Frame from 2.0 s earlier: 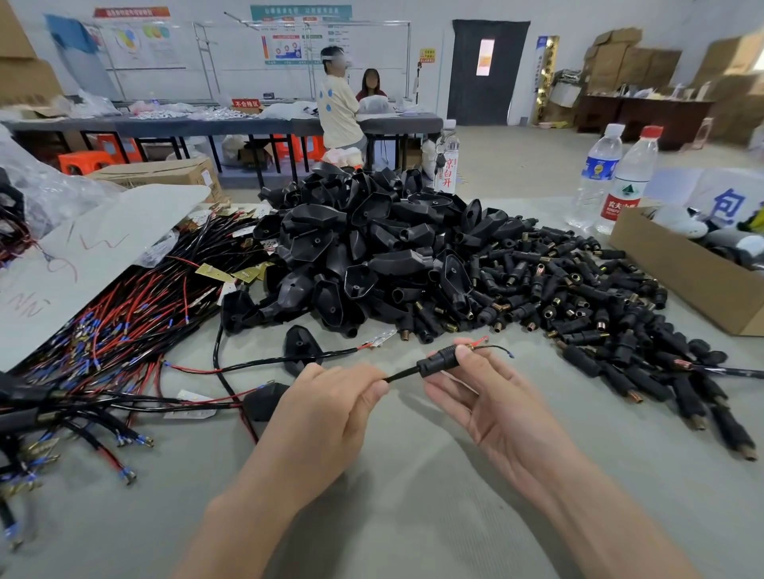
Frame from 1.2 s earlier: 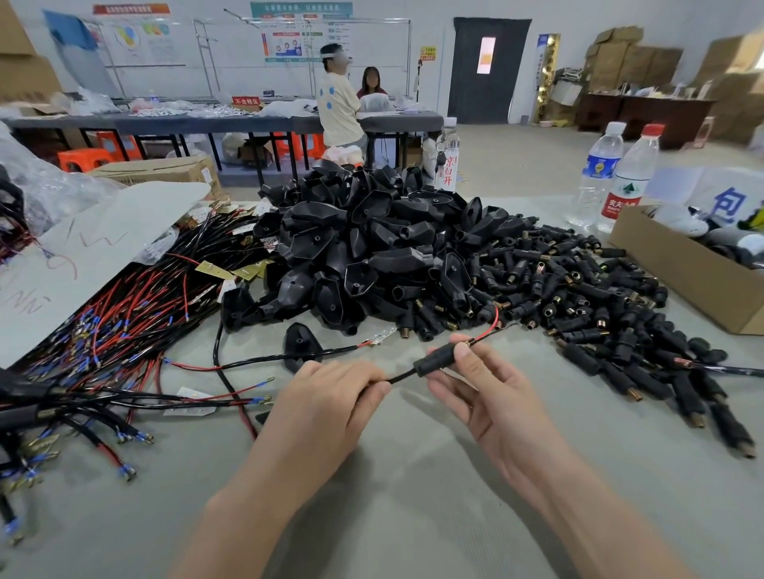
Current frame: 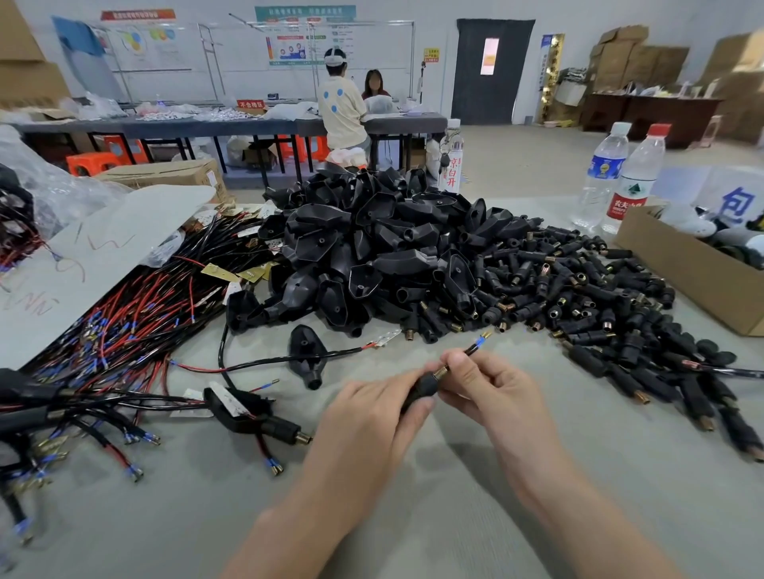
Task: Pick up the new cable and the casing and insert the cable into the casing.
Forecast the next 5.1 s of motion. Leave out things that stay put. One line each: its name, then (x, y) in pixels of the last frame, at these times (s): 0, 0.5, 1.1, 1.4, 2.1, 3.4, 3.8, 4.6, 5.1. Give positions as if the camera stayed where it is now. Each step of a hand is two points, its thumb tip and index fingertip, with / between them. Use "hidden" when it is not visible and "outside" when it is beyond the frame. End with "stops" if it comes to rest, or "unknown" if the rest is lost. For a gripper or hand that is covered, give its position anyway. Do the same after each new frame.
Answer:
black connector sleeve with brass tip: (421, 388) (394, 386) (437, 367) (441, 368) (446, 368) (471, 351) (332, 360) hidden hidden
black cable with fitted casing: (376, 408) (398, 385) (387, 383) (389, 380) (392, 378) (294, 386) (147, 368) outside outside
left hand: (434, 399)/(430, 377) (396, 396)/(392, 386) (377, 397)/(385, 369) (375, 397)/(383, 367) (378, 389)/(384, 361) (253, 401)/(255, 391) (79, 390)/(88, 364) (219, 322)/(224, 307) (194, 304)/(175, 300)
right hand: (455, 353)/(433, 361) (520, 331)/(499, 328) (460, 354)/(446, 357) (463, 350)/(443, 354) (469, 346)/(438, 362) (474, 344)/(480, 331) (347, 354)/(342, 347) (348, 346)/(332, 332) (298, 335)/(309, 314)

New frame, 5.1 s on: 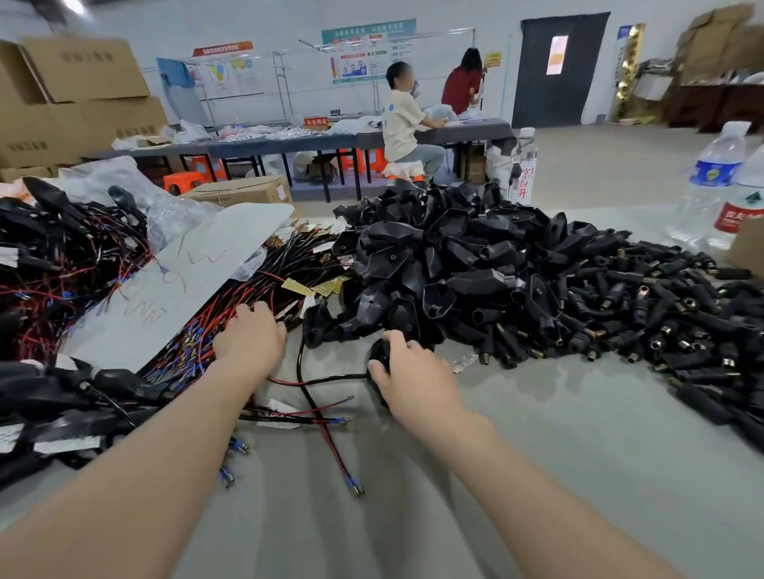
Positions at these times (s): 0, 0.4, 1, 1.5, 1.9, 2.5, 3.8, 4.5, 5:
black and red cable with yellow-backed LED board: hidden (285, 310) (309, 217) (398, 389) (418, 397) (408, 416) (393, 408) (392, 399) (374, 406)
black plastic casing: (381, 368) (380, 377) (447, 344) (527, 428) (533, 433) (495, 424) (477, 411) (477, 410) (496, 398)
left hand: (277, 318)/(259, 313) (278, 316)/(266, 333) (312, 152)/(323, 171) (472, 441)/(480, 455) (518, 455)/(520, 457) (512, 452)/(519, 470) (461, 400)/(458, 421) (425, 384)/(416, 382) (431, 392)/(441, 383)
right hand: (375, 355)/(384, 333) (382, 363)/(389, 365) (445, 328)/(428, 333) (525, 416)/(489, 420) (542, 412)/(494, 424) (521, 443)/(485, 412) (518, 435)/(501, 421) (521, 431)/(500, 429) (537, 421)/(518, 434)

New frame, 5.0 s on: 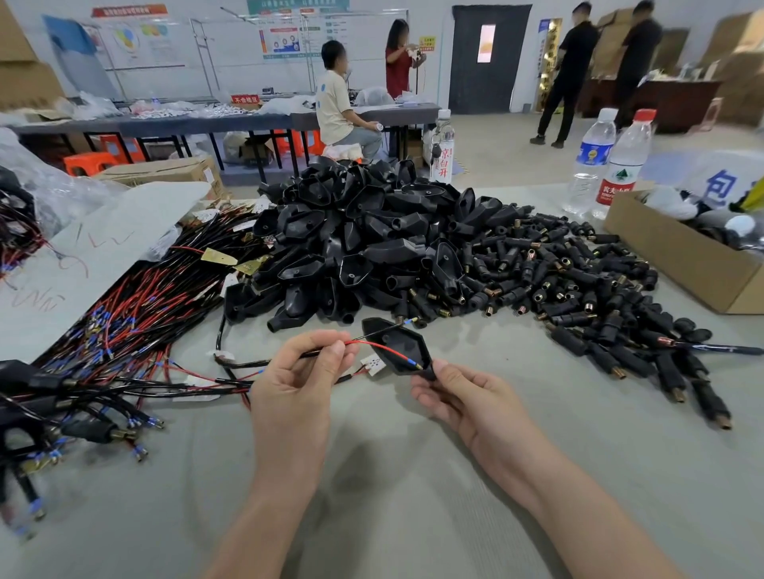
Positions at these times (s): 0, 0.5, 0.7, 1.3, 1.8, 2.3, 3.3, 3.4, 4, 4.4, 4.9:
black and red cable with yellow-backed LED board: (281, 361) (284, 390) (269, 372) (258, 383) (254, 396) (261, 404) (278, 391) (283, 388) (329, 384) (339, 367) (398, 349)
black plastic casing: (399, 347) (407, 345) (419, 340) (392, 357) (390, 361) (402, 354) (382, 373) (385, 387) (383, 382) (372, 369) (374, 370)
left hand: (336, 345)/(342, 335) (377, 365)/(384, 365) (362, 355)/(366, 349) (349, 353)/(356, 351) (346, 363)/(363, 356) (359, 373)/(383, 373) (370, 363)/(374, 344) (387, 377)/(380, 346) (410, 391)/(393, 348) (394, 373)/(380, 348) (400, 378)/(393, 357)
right hand: (433, 363)/(414, 374) (442, 361)/(425, 361) (451, 360)/(437, 354) (430, 371)/(415, 360) (429, 373)/(414, 363) (440, 365)/(432, 352) (427, 372)/(419, 362) (431, 370)/(421, 364) (486, 333)/(468, 334) (489, 345)/(471, 337) (510, 329)/(477, 336)

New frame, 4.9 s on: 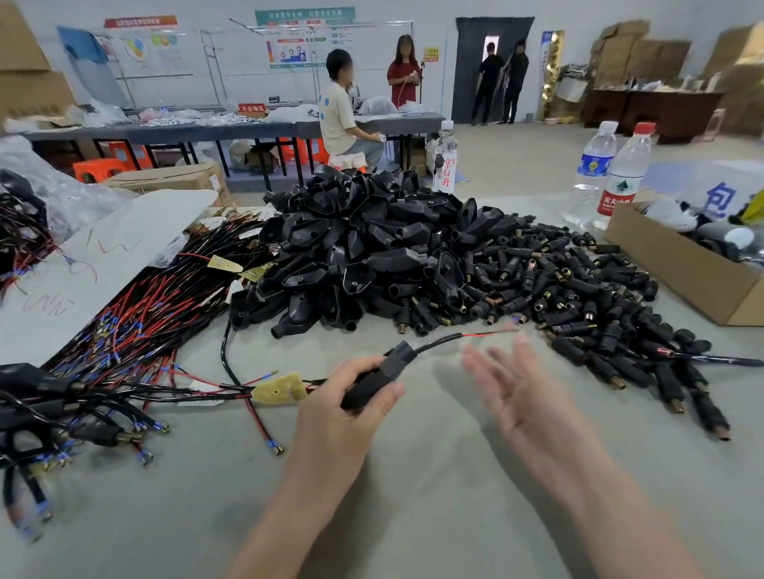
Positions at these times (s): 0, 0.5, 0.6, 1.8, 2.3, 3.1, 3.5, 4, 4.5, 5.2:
black and red cable with yellow-backed LED board: (400, 357) (508, 347) (507, 346) (514, 359) (515, 360) (370, 374) (364, 384) (344, 407) (331, 408) (330, 412)
black plastic casing: (376, 377) (445, 367) (446, 371) (415, 385) (408, 389) (253, 396) (246, 400) (225, 408) stops
black connector sleeve with brass tip: hidden hidden hidden hidden hidden hidden hidden hidden (480, 310) (490, 349)
left hand: (401, 386)/(395, 365) (388, 371)/(357, 319) (365, 363)/(348, 326) (392, 390)/(417, 378) (388, 396)/(404, 368) (378, 378)/(374, 353) (408, 380)/(409, 387) (406, 361)/(404, 370) (393, 348)/(394, 361) (406, 357)/(408, 368)
right hand: (509, 339)/(477, 345) (486, 346)/(466, 337) (488, 346)/(467, 337) (451, 364)/(436, 349) (446, 367)/(427, 356) (453, 357)/(425, 362) (457, 355)/(433, 361) (489, 348)/(476, 338) (476, 312)/(480, 295) (475, 355)/(470, 325)

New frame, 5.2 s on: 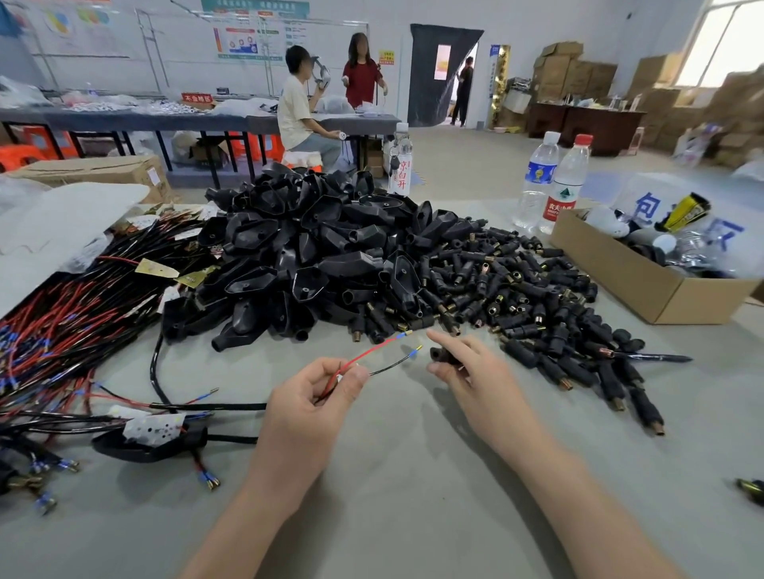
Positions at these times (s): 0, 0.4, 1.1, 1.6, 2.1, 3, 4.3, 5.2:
black connector sleeve with brass tip: (445, 356) (440, 357) (427, 373) (414, 376) (395, 379) (393, 380) (399, 377) (380, 388)
left hand: (358, 370)/(360, 382) (364, 376)/(368, 384) (349, 363)/(350, 369) (359, 369)/(359, 379) (348, 359)/(362, 387) (329, 370)/(305, 422) (325, 392)/(358, 413) (353, 389)/(366, 414)
right hand: (431, 363)/(425, 332) (426, 366)/(426, 336) (425, 383)/(409, 352) (398, 395)/(411, 374) (405, 385)/(387, 370) (423, 374)/(397, 371) (420, 369)/(400, 360) (412, 387)/(386, 371)

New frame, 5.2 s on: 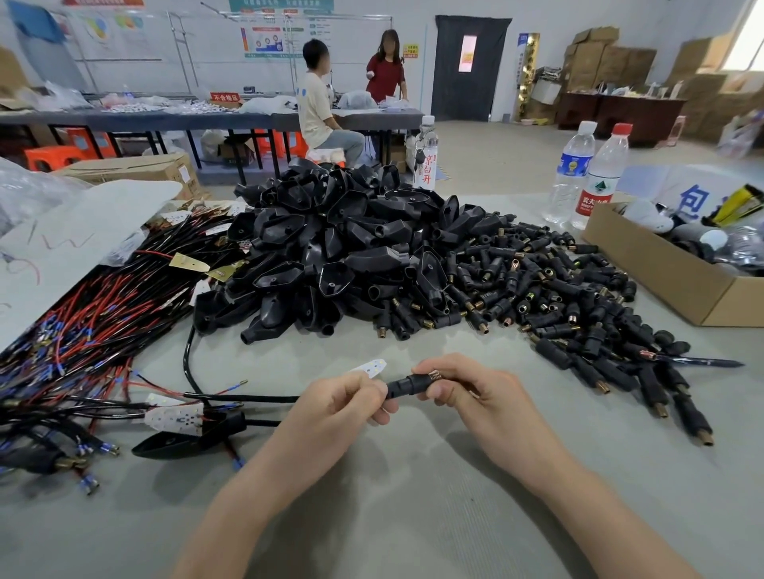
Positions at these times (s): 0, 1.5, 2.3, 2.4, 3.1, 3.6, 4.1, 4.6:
black and red cable with yellow-backed LED board: (304, 420) (306, 424) (345, 407) (350, 403) (360, 388) (382, 386) (393, 389) (391, 391)
black plastic casing: (191, 435) (181, 437) (204, 439) (215, 441) (223, 436) (241, 432) (257, 428) (265, 432)
black connector sleeve with brass tip: (408, 386) (404, 376) (417, 363) (429, 356) (433, 360) (443, 362) (417, 379) (414, 383)
left hand: (382, 386)/(394, 412) (396, 392)/(395, 366) (381, 393)/(385, 385) (382, 390)/(385, 385) (384, 378)/(386, 379) (382, 388)/(377, 390) (389, 391)/(384, 397) (389, 396)/(386, 399)
right hand: (440, 386)/(415, 369) (436, 370)/(425, 368) (486, 332)/(469, 341) (496, 330)/(476, 338) (456, 346)/(431, 334) (466, 343)/(437, 330) (440, 361)/(415, 346) (433, 360)/(413, 351)

